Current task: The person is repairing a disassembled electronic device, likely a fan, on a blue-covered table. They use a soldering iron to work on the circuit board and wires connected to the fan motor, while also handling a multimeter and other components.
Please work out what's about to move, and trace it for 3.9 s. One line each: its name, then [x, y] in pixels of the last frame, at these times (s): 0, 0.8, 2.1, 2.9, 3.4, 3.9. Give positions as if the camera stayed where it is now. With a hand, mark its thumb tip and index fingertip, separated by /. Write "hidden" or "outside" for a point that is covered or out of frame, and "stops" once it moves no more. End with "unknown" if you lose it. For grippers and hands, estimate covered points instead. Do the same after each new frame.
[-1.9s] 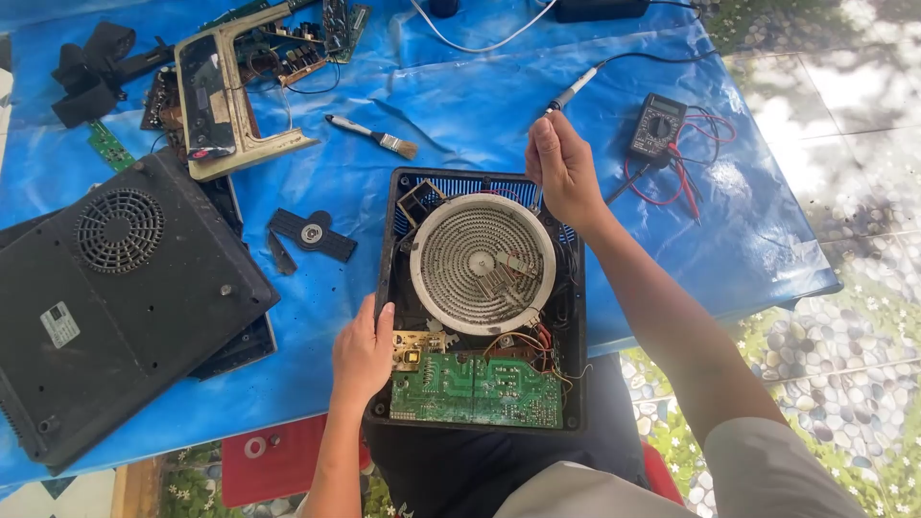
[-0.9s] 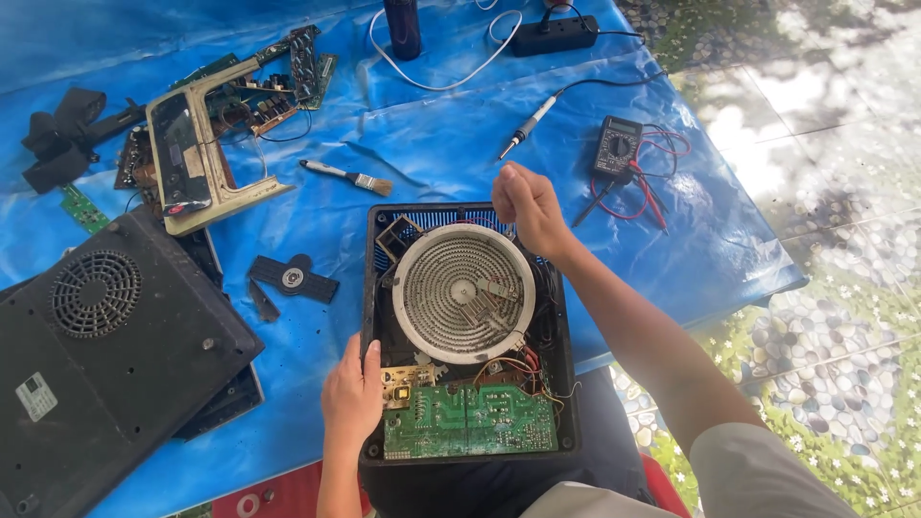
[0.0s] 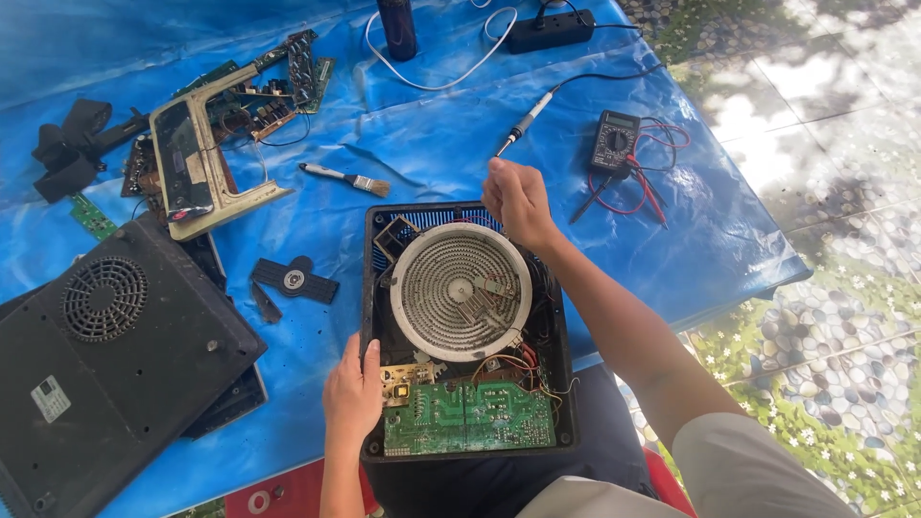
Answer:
right hand: [495, 162]/[509, 201] [498, 159]/[498, 181] [478, 158]/[501, 191] [499, 158]/[503, 193] [496, 169]/[520, 194] [487, 160]/[507, 190]

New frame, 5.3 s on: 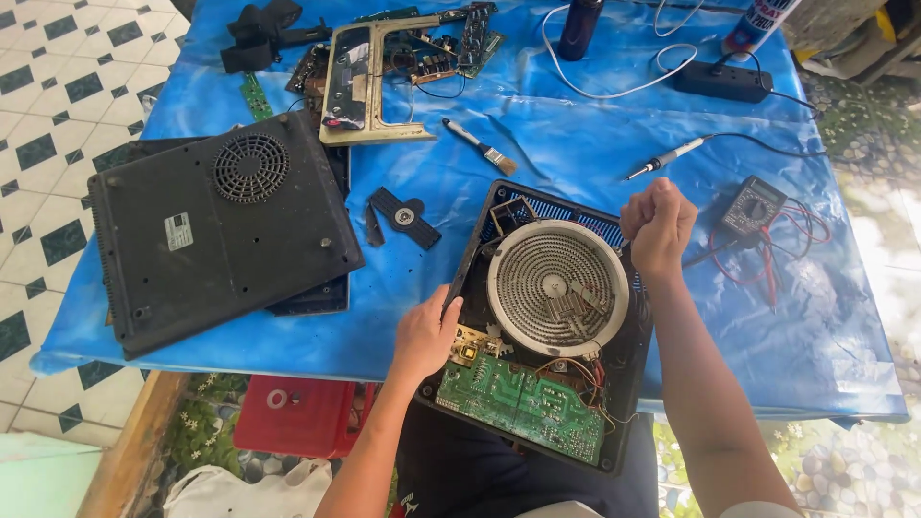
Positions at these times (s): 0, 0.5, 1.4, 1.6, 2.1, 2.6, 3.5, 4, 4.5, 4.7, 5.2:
right hand: [668, 180]/[646, 216] [660, 177]/[652, 219] [661, 178]/[637, 199] [662, 186]/[663, 224] [645, 192]/[661, 225] [647, 182]/[657, 217] [669, 182]/[659, 222] [653, 188]/[668, 221] [659, 197]/[674, 229] [674, 179]/[652, 212] [663, 176]/[663, 214]

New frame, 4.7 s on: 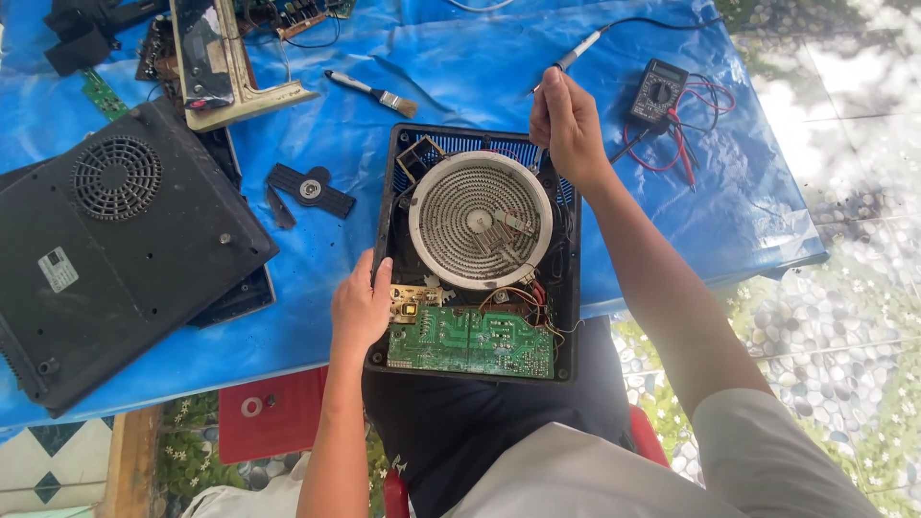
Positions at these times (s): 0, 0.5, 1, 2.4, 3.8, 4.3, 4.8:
screwdriver: [541, 154] [540, 154] [539, 149] [541, 123] [607, 101] [604, 98] [559, 113]
left hand: [387, 260]/[372, 248] [387, 261]/[371, 250] [384, 259]/[390, 257] [390, 261]/[385, 250] [390, 262]/[374, 251] [390, 262]/[375, 251] [387, 263]/[383, 255]
right hand: [552, 77]/[543, 118] [543, 77]/[554, 117] [543, 64]/[543, 113] [528, 134]/[533, 109] [598, 107]/[601, 108] [603, 103]/[595, 102] [548, 53]/[533, 80]

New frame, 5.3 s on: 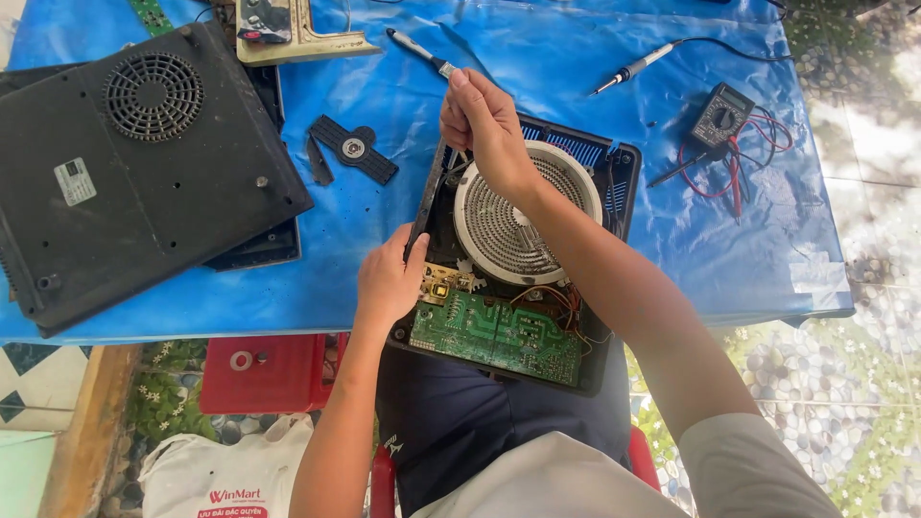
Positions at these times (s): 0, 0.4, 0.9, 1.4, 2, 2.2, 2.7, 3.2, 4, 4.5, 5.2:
screwdriver: [456, 155] [452, 161] [443, 162] [445, 162] [445, 161] [445, 160] [440, 163] [435, 164] [464, 153] [455, 159] [430, 154]
left hand: [423, 236]/[422, 231] [422, 236]/[424, 231] [424, 238]/[421, 232] [423, 235]/[422, 232] [413, 231]/[422, 234] [414, 231]/[423, 234] [414, 232]/[424, 231] [422, 233]/[450, 184] [429, 225]/[446, 184] [430, 213]/[421, 190] [432, 215]/[424, 193]
right hand: [457, 78]/[465, 118] [456, 85]/[467, 123] [450, 97]/[459, 132] [455, 95]/[469, 131] [461, 92]/[468, 129] [459, 96]/[468, 131] [453, 102]/[463, 136] [460, 103]/[468, 140] [472, 97]/[472, 136] [478, 95]/[481, 143] [461, 98]/[452, 129]

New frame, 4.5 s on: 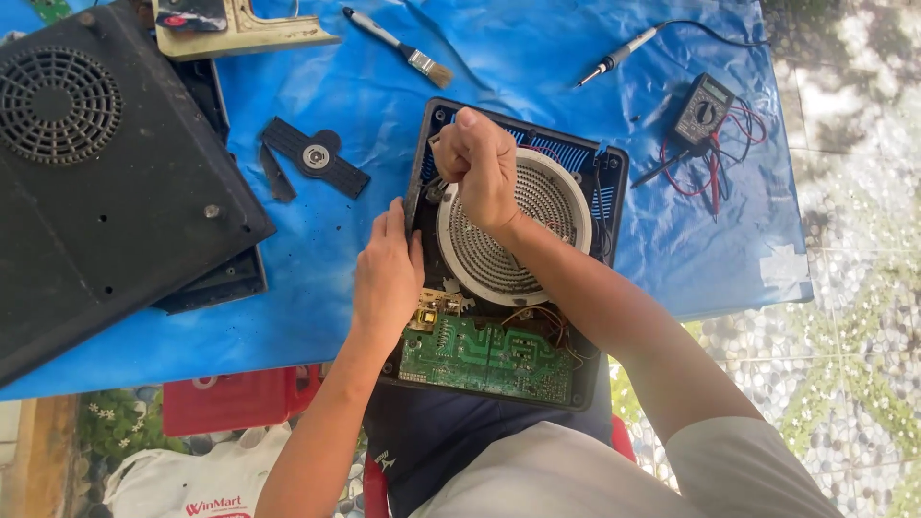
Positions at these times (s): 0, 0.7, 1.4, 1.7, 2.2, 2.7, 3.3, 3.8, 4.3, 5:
screwdriver: [443, 184] [417, 182] [402, 174] [410, 180] [417, 180] [416, 182] [416, 187] [415, 190] [418, 186] [410, 197]
right hand: [469, 112]/[473, 165] [452, 120]/[440, 153] [420, 110]/[410, 124] [454, 104]/[445, 144] [449, 116]/[472, 155] [440, 106]/[453, 154] [464, 112]/[450, 157] [432, 130]/[463, 173] [447, 91]/[450, 138] [414, 135]/[457, 164]

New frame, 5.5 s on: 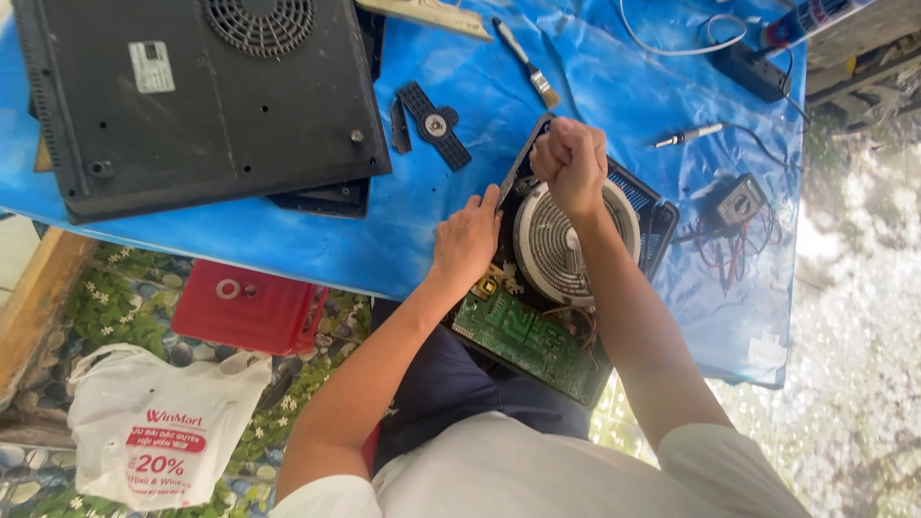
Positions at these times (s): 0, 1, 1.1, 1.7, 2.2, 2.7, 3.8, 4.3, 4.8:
screwdriver: [530, 180] hidden hidden [538, 176] [533, 184] [536, 177] [536, 176] [552, 176] hidden
left hand: [495, 215]/[494, 189] [496, 212]/[493, 188] [496, 215]/[492, 190] [496, 211]/[493, 187] [496, 213]/[494, 189] [499, 208]/[495, 186] [499, 209]/[495, 164] [502, 208]/[496, 176] [504, 208]/[491, 184]
right hand: [563, 119]/[576, 164] [578, 114]/[565, 163] [586, 121]/[559, 145] [597, 122]/[575, 166] [588, 132]/[565, 170] [579, 115]/[568, 163] [555, 106]/[554, 162] [568, 96]/[578, 148] [563, 93]/[561, 154]

